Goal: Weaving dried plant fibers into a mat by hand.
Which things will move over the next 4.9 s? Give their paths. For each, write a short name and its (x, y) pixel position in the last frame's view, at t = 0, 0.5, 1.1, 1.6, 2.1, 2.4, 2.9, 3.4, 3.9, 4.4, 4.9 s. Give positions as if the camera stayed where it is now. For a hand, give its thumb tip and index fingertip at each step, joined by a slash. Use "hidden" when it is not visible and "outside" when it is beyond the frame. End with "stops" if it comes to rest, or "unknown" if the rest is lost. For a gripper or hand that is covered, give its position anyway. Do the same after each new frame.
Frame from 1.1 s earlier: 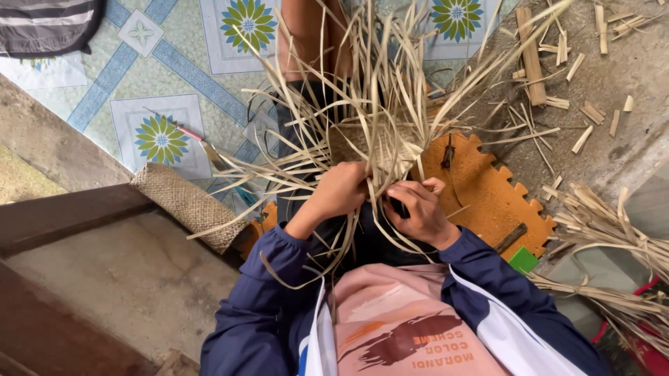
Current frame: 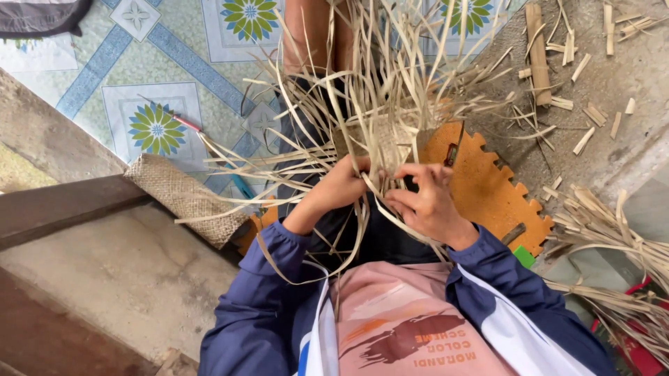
left hand: (373, 184)/(379, 181) (367, 190)/(385, 182) (377, 192)/(366, 196) (386, 184)/(381, 188) (381, 165)/(375, 172) (381, 169)/(374, 166) (380, 171)/(357, 135) (337, 133)/(357, 144) (329, 202)/(337, 174) (375, 199)/(372, 192) (369, 177)/(366, 175)
right hand: (381, 195)/(392, 201) (391, 197)/(393, 199) (369, 182)/(381, 161) (367, 108)/(375, 48) (350, 307)/(339, 255) (386, 195)/(393, 191) (389, 184)/(394, 173) (325, 217)/(316, 207) (294, 195)/(277, 195) (335, 186)/(323, 183) (428, 191)/(452, 142)

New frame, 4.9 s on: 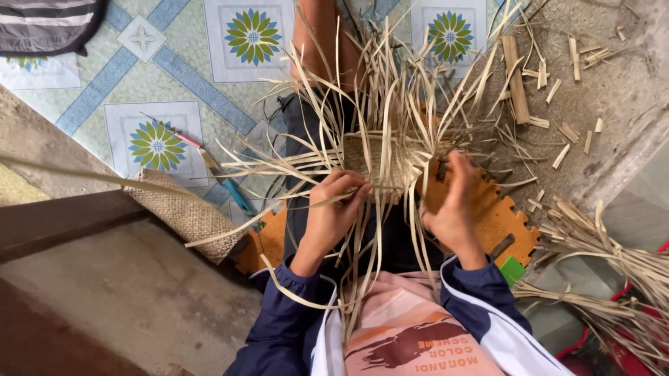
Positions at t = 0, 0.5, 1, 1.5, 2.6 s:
left hand: (372, 188)/(369, 187) (366, 188)/(366, 192) (361, 179)/(354, 191) (366, 187)/(367, 180) (355, 187)/(359, 182)
right hand: (429, 202)/(450, 155) (421, 177)/(415, 128) (408, 195)/(422, 130) (403, 185)/(395, 135) (363, 170)/(378, 174)

